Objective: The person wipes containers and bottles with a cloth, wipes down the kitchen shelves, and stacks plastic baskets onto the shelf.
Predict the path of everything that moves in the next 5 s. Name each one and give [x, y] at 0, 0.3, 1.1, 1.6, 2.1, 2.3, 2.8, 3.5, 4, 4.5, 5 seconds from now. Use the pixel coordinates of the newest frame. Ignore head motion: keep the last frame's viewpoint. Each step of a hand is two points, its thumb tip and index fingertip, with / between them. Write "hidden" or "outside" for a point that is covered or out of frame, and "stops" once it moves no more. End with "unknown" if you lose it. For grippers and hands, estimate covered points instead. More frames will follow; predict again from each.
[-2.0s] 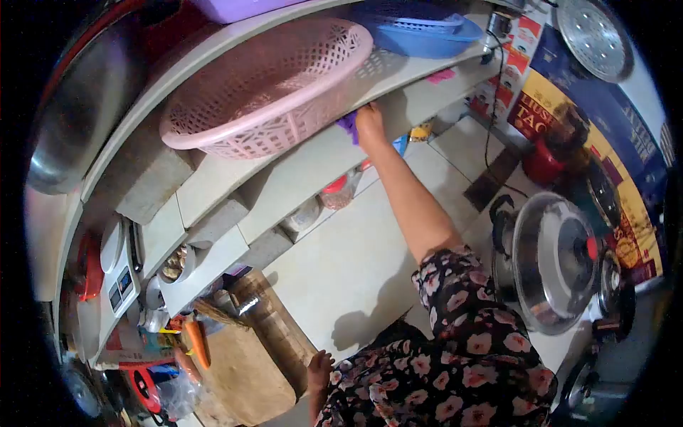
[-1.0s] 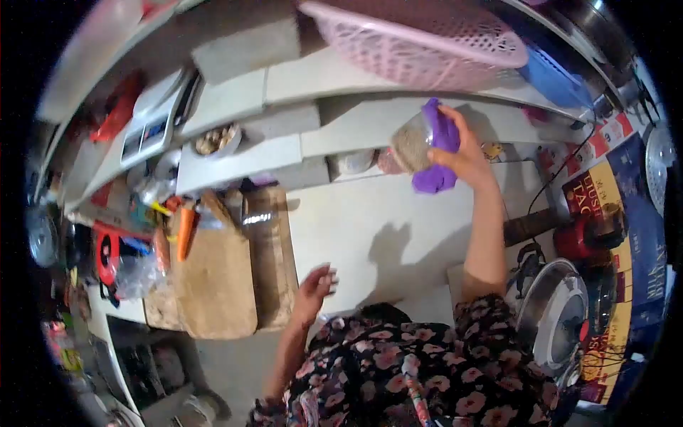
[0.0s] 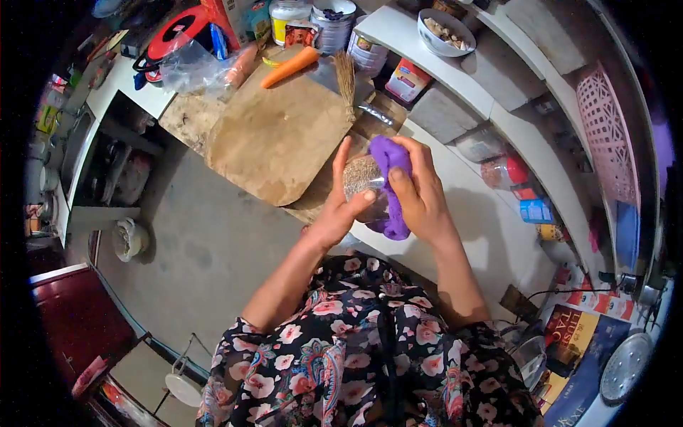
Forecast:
purple cloth: [392, 176] [400, 195] [385, 220] [382, 203] [397, 187] [403, 174] [412, 169] [414, 180] [437, 190] [432, 217] [511, 211]
clear plastic tub of grains: [365, 188] [368, 200] [365, 240] [362, 202] [368, 167] [370, 166] [372, 166] [384, 173] [413, 206] [423, 202] [397, 196]
left hand: [377, 194]/[350, 141] [347, 195]/[349, 159] [348, 190]/[386, 197] [374, 213]/[349, 174] [347, 179]/[336, 161] [338, 172]/[351, 154] [330, 162]/[337, 157] [364, 170]/[351, 145] [415, 232]/[397, 164] [422, 230]/[427, 168] [398, 213]/[390, 160]
right hand: [390, 172]/[401, 139] [379, 130]/[385, 141] [390, 274]/[364, 218] [380, 193]/[386, 172] [412, 187]/[424, 159] [417, 176]/[419, 143] [413, 156]/[403, 142] [426, 149]/[402, 138] [438, 179]/[428, 159] [457, 187]/[425, 177] [525, 206]/[519, 201]

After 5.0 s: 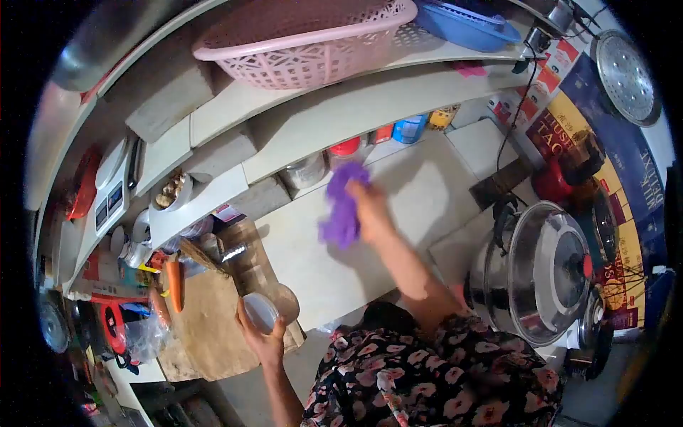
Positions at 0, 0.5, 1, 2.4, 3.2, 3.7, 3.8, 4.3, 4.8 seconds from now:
purple cloth: [343, 205] [381, 104] hidden [314, 146] [305, 265] stops
clear plastic tub of grains: [269, 310] [311, 278] [334, 249] [305, 287] [294, 236] [380, 84] [377, 75] hidden hidden
left hand: [281, 318]/[240, 299] [323, 290]/[282, 266] [345, 263]/[303, 235] [311, 305]/[278, 265] [311, 245]/[273, 217] [296, 259]/[268, 237] [300, 274]/[274, 255] [306, 283]/[287, 271] [312, 284]/[297, 268]
right hand: [348, 182]/[345, 182] [375, 113]/[369, 102] [429, 70]/[431, 64] [272, 165]/[267, 154] [307, 266]/[304, 210] [367, 89]/[394, 65] [366, 82]/[380, 64] [350, 72]/[348, 52] [343, 110]/[360, 85]

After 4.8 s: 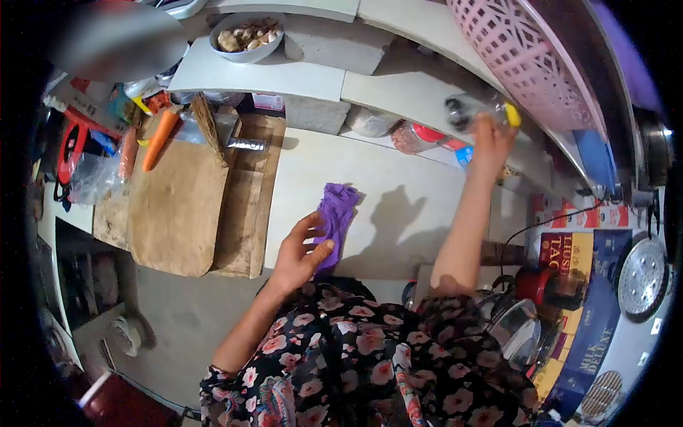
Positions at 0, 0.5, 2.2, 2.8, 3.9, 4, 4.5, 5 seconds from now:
purple cloth: [336, 219] [336, 219] [278, 252] [276, 250] [292, 231] [303, 228] [286, 246] [249, 226]
clear jar with yellow lid: [480, 113] [304, 206] [216, 239] [233, 233] [293, 219] [307, 229] [269, 199] [304, 219]
left hand: [332, 244]/[320, 214] [317, 235]/[292, 189] [235, 254]/[215, 229] [222, 237]/[235, 222] [301, 254]/[266, 214] [293, 260]/[280, 222] [277, 224]/[260, 204] [277, 234]/[306, 225]
right hand: [479, 116]/[504, 112] [332, 223]/[340, 193] [295, 269]/[286, 263] [291, 264]/[279, 244] [304, 232]/[295, 185] [327, 232]/[303, 185] [270, 276]/[270, 233] [334, 199]/[295, 189]

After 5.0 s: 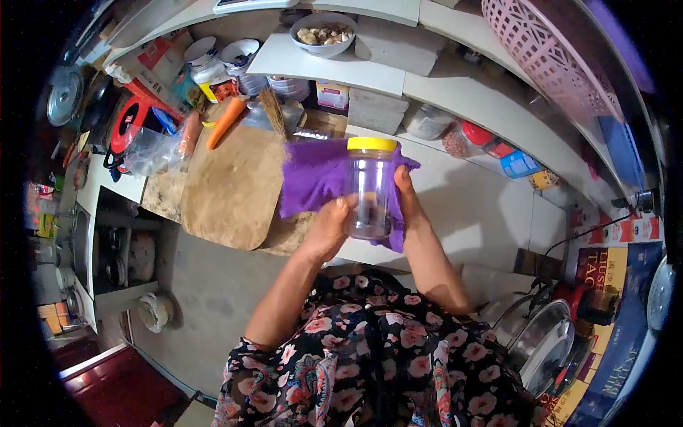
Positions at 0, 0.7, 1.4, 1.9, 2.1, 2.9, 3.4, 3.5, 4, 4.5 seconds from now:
purple cloth: [326, 179] [376, 208] [390, 204] [413, 218] [427, 226] [435, 234] [424, 236] [426, 237] [431, 240] [500, 229]
clear jar with yellow lid: [370, 187] [357, 179] [371, 184] [503, 123] [520, 109] hidden hidden hidden hidden hidden
clear bottle with magenta cap: hidden hidden hidden hidden hidden hidden hidden hidden [496, 76] [477, 134]
left hand: [346, 196]/[370, 196] [381, 201]/[358, 163] [386, 210]/[368, 170] [501, 149]/[499, 114] [524, 126]/[521, 99] [525, 95]/[526, 94] [503, 62]/[501, 47] [502, 62]/[501, 46] [501, 67]/[499, 56] [480, 164]/[476, 121]
right hand: [400, 166]/[363, 163] [390, 156]/[361, 164] [394, 176]/[367, 180] [432, 205]/[417, 208] [441, 213]/[427, 217] [448, 225]/[437, 225] [439, 227]/[426, 227] [441, 227]/[428, 227] [448, 233]/[430, 230] [520, 244]/[504, 218]

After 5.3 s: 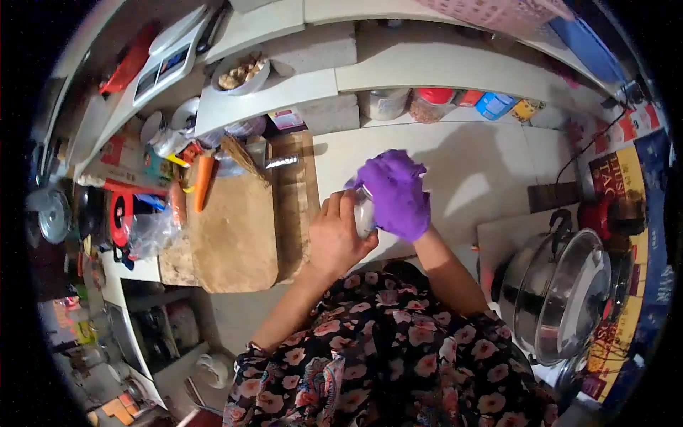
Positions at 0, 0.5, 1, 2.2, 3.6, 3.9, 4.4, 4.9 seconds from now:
purple cloth: [395, 192] [369, 194] [395, 194] [366, 207] [437, 46] [442, 53] [457, 56] [489, 92]
clear bottle with magenta cap: [363, 213] [359, 238] [371, 208] [316, 177] [347, 210] [364, 207] [420, 101] [453, 44]
left hand: [370, 232]/[352, 191] [353, 237]/[368, 216] [377, 235]/[349, 194] [335, 170]/[313, 158] [371, 209]/[336, 191] [388, 208]/[354, 182] [444, 115]/[406, 70] [456, 41]/[447, 19]
right hand: [368, 187]/[366, 170] [362, 198]/[358, 191] [387, 160]/[370, 169] [338, 201]/[342, 183] [409, 31]/[411, 26] [412, 49]/[410, 44] [430, 47]/[425, 40] [479, 80]/[479, 74]

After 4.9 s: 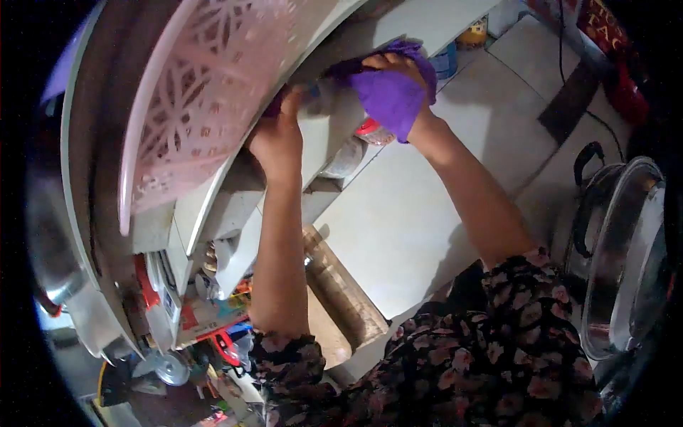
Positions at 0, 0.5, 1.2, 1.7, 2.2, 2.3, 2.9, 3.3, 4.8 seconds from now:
purple cloth: [390, 91] [391, 91] [388, 94] [388, 91] [339, 269] [338, 272] [339, 296] [356, 283] [337, 280]
small gray bottle with red label: hidden hidden [263, 117] [267, 108] [335, 265] [336, 273] [347, 321] [358, 301] [333, 294]
left hand: [298, 94]/[268, 87] [306, 48]/[289, 45] [256, 113]/[244, 108] [271, 111]/[258, 102] [351, 269]/[310, 256] [350, 281]/[313, 271] [353, 333]/[350, 298] [369, 310]/[349, 295] [348, 313]/[318, 291]
right hand: [368, 92]/[364, 83] [367, 88]/[362, 74] [365, 87]/[357, 75] [363, 91]/[358, 77] [302, 275]/[291, 253] [324, 280]/[306, 262] [319, 302]/[321, 299] [346, 293]/[340, 289] [318, 267]/[313, 273]

